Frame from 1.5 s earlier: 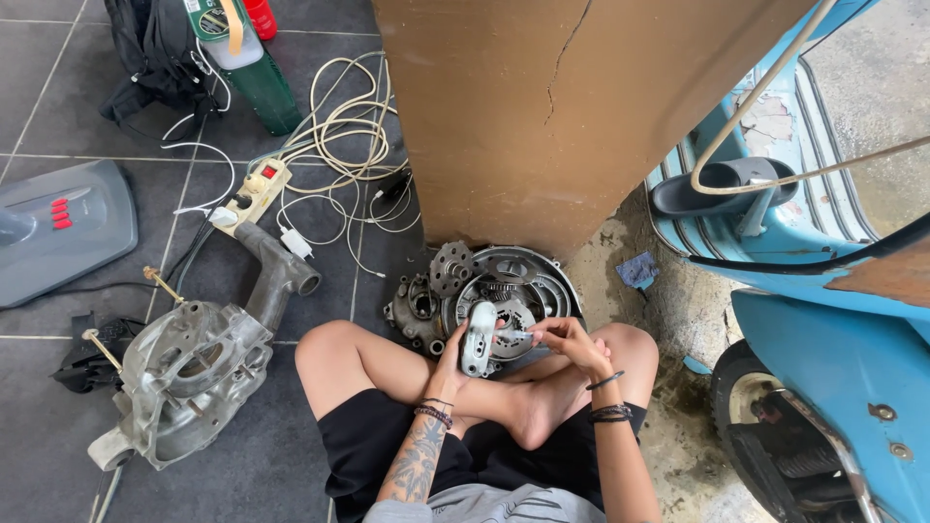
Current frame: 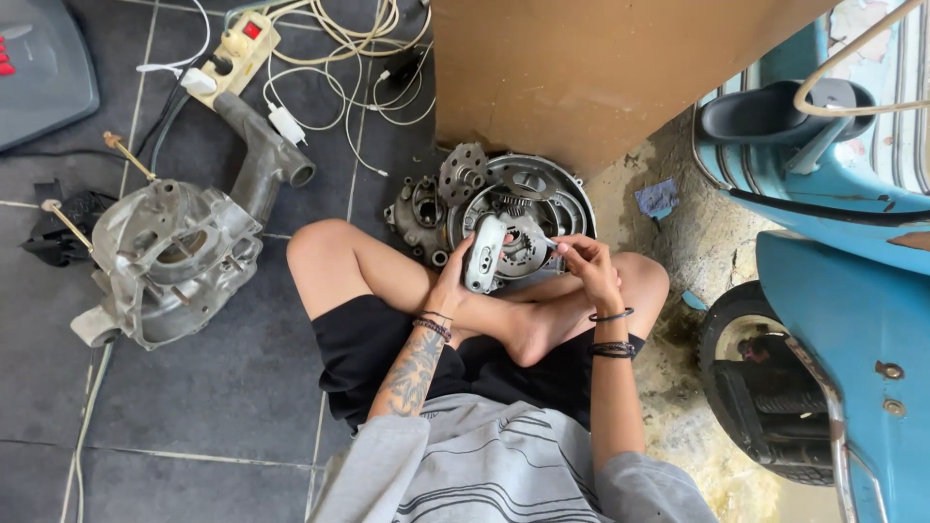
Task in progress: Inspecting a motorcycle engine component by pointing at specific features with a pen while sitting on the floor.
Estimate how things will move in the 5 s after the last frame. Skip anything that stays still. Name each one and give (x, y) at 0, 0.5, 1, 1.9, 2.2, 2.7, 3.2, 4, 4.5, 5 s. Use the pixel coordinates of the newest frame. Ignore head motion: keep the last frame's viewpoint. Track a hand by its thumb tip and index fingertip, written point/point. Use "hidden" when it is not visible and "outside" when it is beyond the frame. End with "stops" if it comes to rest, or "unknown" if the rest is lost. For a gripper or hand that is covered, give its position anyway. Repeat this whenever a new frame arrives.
blue pen: (546, 243) (547, 243) (541, 245) (536, 242) (540, 239) (534, 247) (531, 255) (541, 242) (536, 248) (533, 257)
right hand: (559, 245)/(551, 237) (558, 246)/(551, 236) (551, 248)/(544, 240) (548, 251)/(541, 245) (550, 248)/(543, 241) (548, 251)/(542, 244) (544, 257)/(538, 251) (551, 250)/(545, 244) (548, 253)/(541, 245) (545, 258)/(539, 251)

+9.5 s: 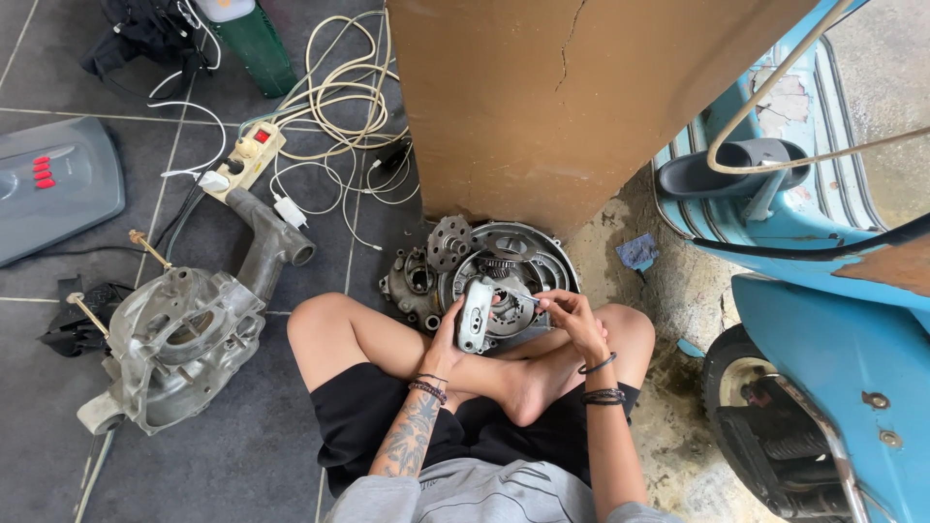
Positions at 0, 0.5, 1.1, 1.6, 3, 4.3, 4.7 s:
oblong silver metal engine cover: hidden (473, 315) (474, 314) (460, 307) (471, 306) (482, 293) (486, 297)
blue pen: (529, 296) (521, 316) (528, 301) (525, 302) (519, 319) (525, 312) (527, 300)
right hand: (539, 305)/(531, 298) (530, 313)/(524, 309) (538, 306)/(531, 301) (536, 308)/(530, 301) (528, 318)/(523, 315) (534, 311)/(527, 305) (537, 307)/(528, 300)

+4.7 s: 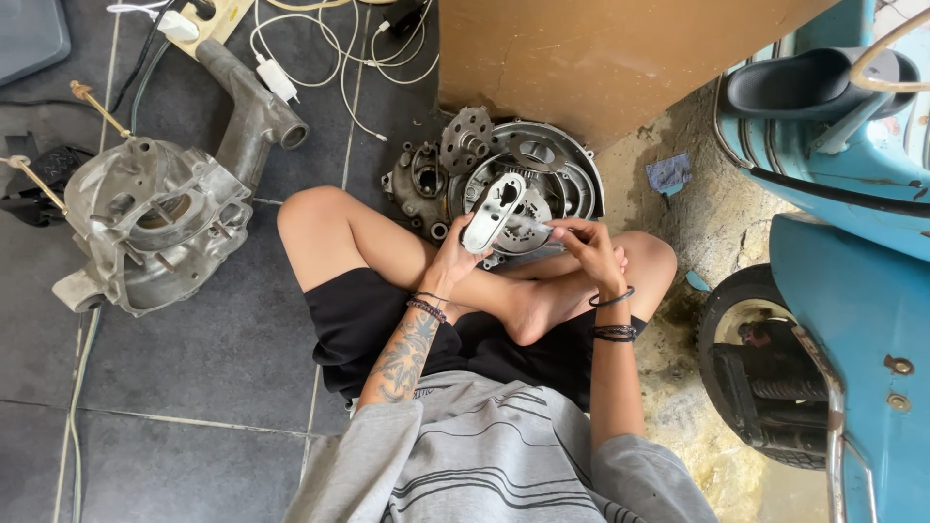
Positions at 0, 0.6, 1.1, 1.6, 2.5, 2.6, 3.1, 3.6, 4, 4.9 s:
oblong silver metal engine cover: (493, 212) (491, 216) (492, 212) (491, 214) (485, 219) (485, 217) (489, 221) (493, 226) (496, 228) (506, 236)
blue pen: (541, 224) (543, 222) (544, 221) (542, 222) (536, 229) (528, 243) (564, 222) (571, 220) (576, 225) (568, 221)
left hand: (473, 209)/(483, 221) (471, 211)/(483, 223) (472, 209)/(484, 223) (470, 209)/(485, 223) (464, 211)/(482, 225) (464, 212)/(482, 226) (469, 214)/(483, 228) (475, 213)/(486, 230) (480, 216)/(488, 232) (490, 220)/(494, 238)
right hand: (551, 233)/(543, 224) (552, 228)/(546, 217) (551, 227)/(546, 216) (547, 229)/(543, 222) (543, 234)/(539, 235) (534, 249)/(531, 249) (572, 221)/(579, 202) (582, 213)/(571, 210) (599, 210)/(585, 209) (583, 211)/(574, 209)

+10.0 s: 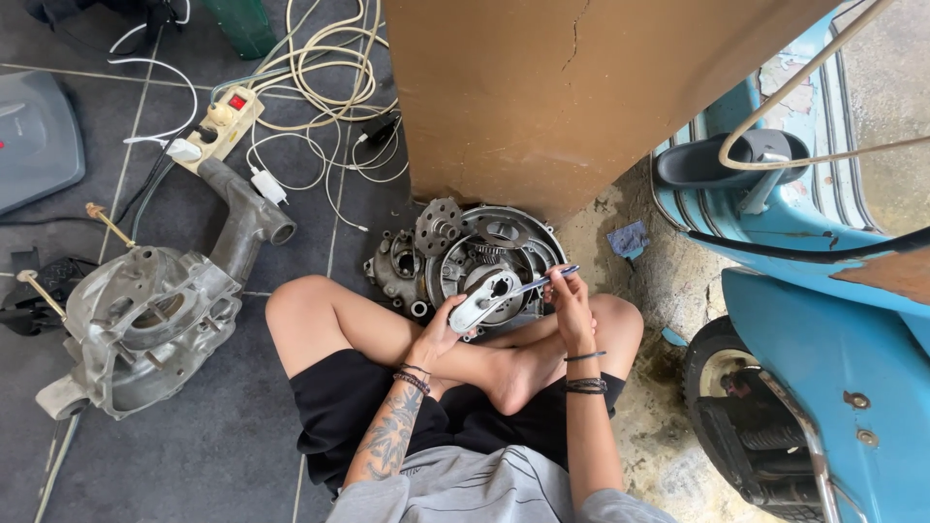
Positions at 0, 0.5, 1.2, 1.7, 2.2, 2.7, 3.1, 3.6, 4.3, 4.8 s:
left hand: (469, 289)/(474, 304) (466, 287)/(472, 303) (463, 285)/(469, 301) (466, 285)/(474, 299) (462, 280)/(473, 295) (463, 287)/(474, 286) (464, 285)/(470, 275) (474, 292)/(468, 271) (471, 295)/(474, 278) (460, 288)/(472, 300)
right hand: (551, 271)/(543, 273) (549, 273)/(542, 274) (567, 265)/(561, 267) (572, 260)/(562, 269) (565, 263)/(554, 263) (562, 265)/(550, 265) (555, 267)/(543, 266) stops

